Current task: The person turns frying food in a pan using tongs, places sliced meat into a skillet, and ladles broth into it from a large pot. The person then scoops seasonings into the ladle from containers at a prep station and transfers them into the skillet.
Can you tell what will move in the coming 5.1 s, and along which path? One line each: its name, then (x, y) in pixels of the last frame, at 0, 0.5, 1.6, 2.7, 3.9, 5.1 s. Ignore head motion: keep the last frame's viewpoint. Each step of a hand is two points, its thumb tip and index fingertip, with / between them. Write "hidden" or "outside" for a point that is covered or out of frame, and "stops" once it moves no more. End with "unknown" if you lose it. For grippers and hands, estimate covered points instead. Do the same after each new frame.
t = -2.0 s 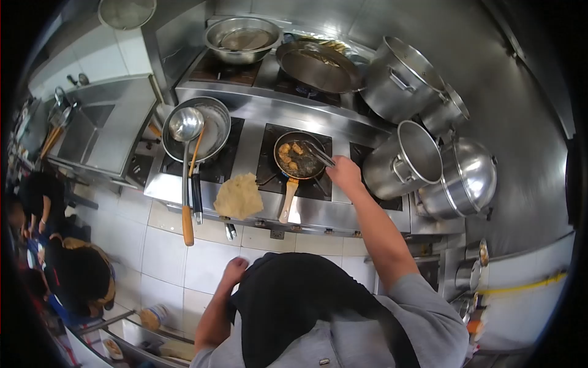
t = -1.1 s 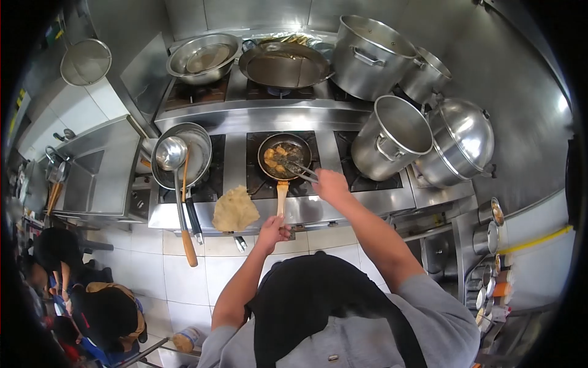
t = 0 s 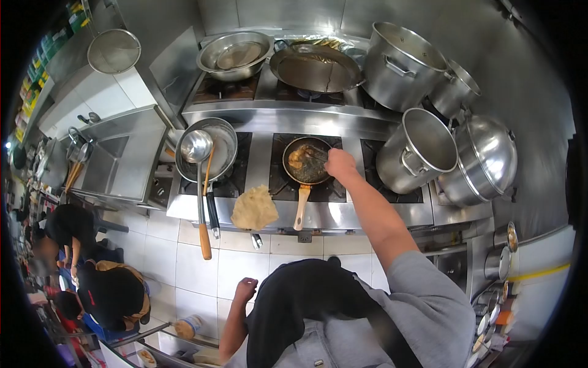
metal tongs: (319, 155) (312, 160) (323, 165) (322, 179) (325, 176) (326, 169)
left hand: (257, 281)/(255, 282) (249, 298)/(248, 299) (262, 282)/(259, 282) (267, 281)/(265, 280) (238, 289)/(235, 289) (250, 282)/(247, 282)
right hand: (330, 164)/(334, 160) (325, 167)/(327, 164) (333, 173)/(336, 170) (333, 186)/(335, 182) (339, 190)/(339, 185) (336, 177)/(340, 173)

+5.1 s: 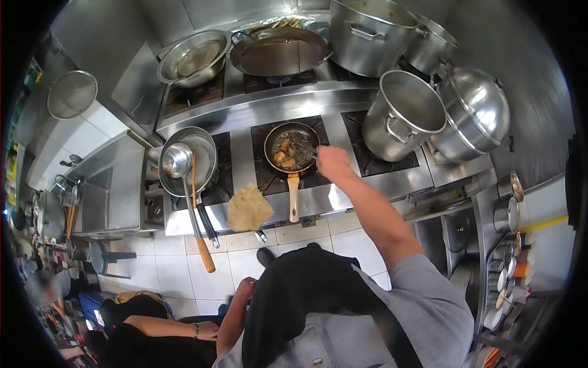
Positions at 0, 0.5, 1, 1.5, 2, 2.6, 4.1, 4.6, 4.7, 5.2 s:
metal tongs: (309, 153) (305, 148) (298, 141) (312, 149) (317, 164) (304, 154) (333, 171) (334, 170) (335, 169) (313, 157)
left hand: (261, 280)/(258, 280) (262, 272)/(259, 274) (260, 280)/(256, 277) (255, 274)/(254, 274) (263, 261)/(259, 264) (258, 285)/(255, 285) (301, 200)/(305, 206) (301, 203)/(303, 208) (299, 208)/(303, 212) (261, 290)/(257, 290)
right hand: (321, 159)/(325, 154) (320, 157)/(320, 154) (312, 150)/(313, 146) (325, 162)/(329, 156) (332, 177)/(335, 172) (323, 164)/(321, 160) (344, 189)/(352, 181) (346, 188)/(353, 180) (346, 186)/(353, 179) (327, 167)/(327, 162)

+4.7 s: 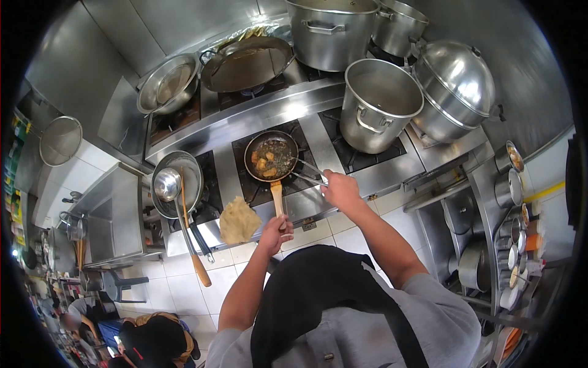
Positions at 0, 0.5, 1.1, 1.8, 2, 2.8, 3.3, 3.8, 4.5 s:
metal tongs: (310, 173) (287, 164) (276, 166) (283, 151) (297, 159) (317, 175) (313, 173) (304, 175) (288, 173)
left hand: (282, 215)/(287, 218) (263, 299)/(260, 299) (271, 281)/(268, 280) (269, 286)/(267, 285) (271, 282)/(269, 282) (284, 275)/(280, 276) (284, 272)/(282, 273) (276, 309)/(275, 306) (269, 321)/(271, 317)
right hand: (324, 188)/(330, 180) (303, 172)/(303, 166) (292, 172)/(294, 166) (298, 160)/(299, 155) (313, 174)/(317, 165) (331, 191)/(335, 181) (330, 188)/(333, 176) (318, 185)/(323, 177) (304, 180)/(307, 174)

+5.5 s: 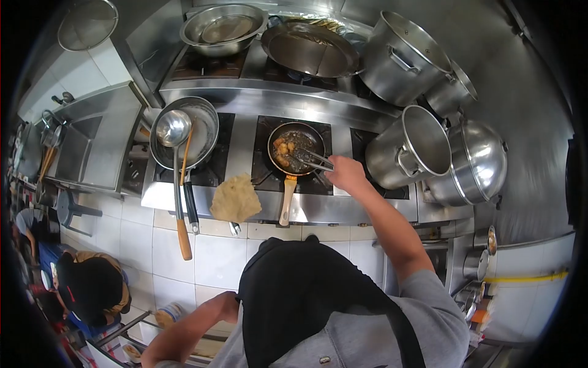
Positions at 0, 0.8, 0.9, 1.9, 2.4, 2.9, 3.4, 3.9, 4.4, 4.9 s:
metal tongs: (316, 160) (312, 172) (310, 171) (310, 140) (308, 147) (279, 174) (247, 203) (243, 185) (322, 160) (309, 155)
left hand: (247, 314)/(245, 311) (245, 309)/(246, 306) (245, 310)/(246, 307) (248, 316)/(248, 313) (250, 324)/(251, 316) (244, 286)/(246, 282) (282, 335)/(283, 336) (270, 314)/(271, 316) (274, 295)/(270, 298) (279, 286)/(275, 288)
right hand: (328, 174)/(333, 169) (326, 185)/(331, 179) (322, 184)/(327, 179) (323, 152)/(327, 148) (319, 160)/(323, 153) (293, 188)/(293, 186) (268, 214)/(269, 212) (274, 206)/(273, 205) (336, 171)/(335, 158) (327, 159)/(325, 153)

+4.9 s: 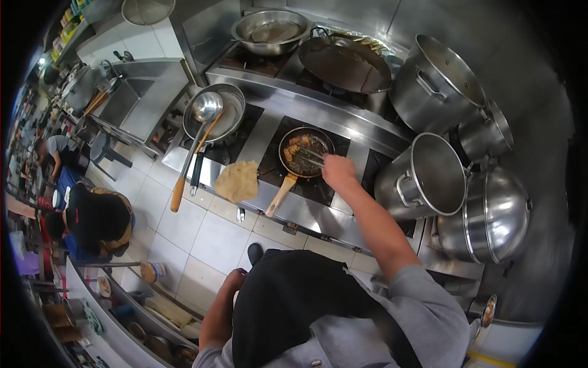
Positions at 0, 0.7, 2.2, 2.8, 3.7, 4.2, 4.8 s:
metal tongs: (312, 157) (326, 159) (190, 294) (193, 294) stops
left hand: (250, 274)/(247, 274) (245, 266)/(242, 267) (189, 354)/(189, 356) (187, 357)/(190, 358) (185, 357)/(186, 357) (183, 354)/(184, 355) (182, 359)/(184, 358)
right hand: (328, 166)/(328, 161) (338, 177)/(344, 171) (201, 309)/(201, 298) (204, 309)/(204, 299) (205, 313)/(206, 303) stops

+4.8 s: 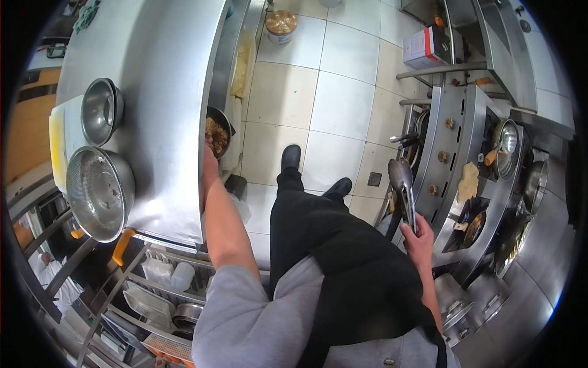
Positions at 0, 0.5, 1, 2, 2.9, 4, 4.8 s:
metal tongs: (404, 193) (405, 192) (454, 217) (439, 292) (479, 253) (476, 250) (478, 255)
handful of sliced meat: (212, 141) (217, 131) (410, 147) (483, 248) (485, 242) stops
left hand: (201, 132)/(199, 130) (207, 133)/(203, 128) (415, 149)/(415, 134) (486, 242)/(489, 241) (391, 151)/(390, 145) (412, 151)/(408, 146) (415, 151)/(411, 147)
right hand: (404, 226)/(407, 215) (405, 223)/(409, 212) (443, 242)/(446, 235) (431, 298)/(428, 296) (471, 262)/(471, 262) stops

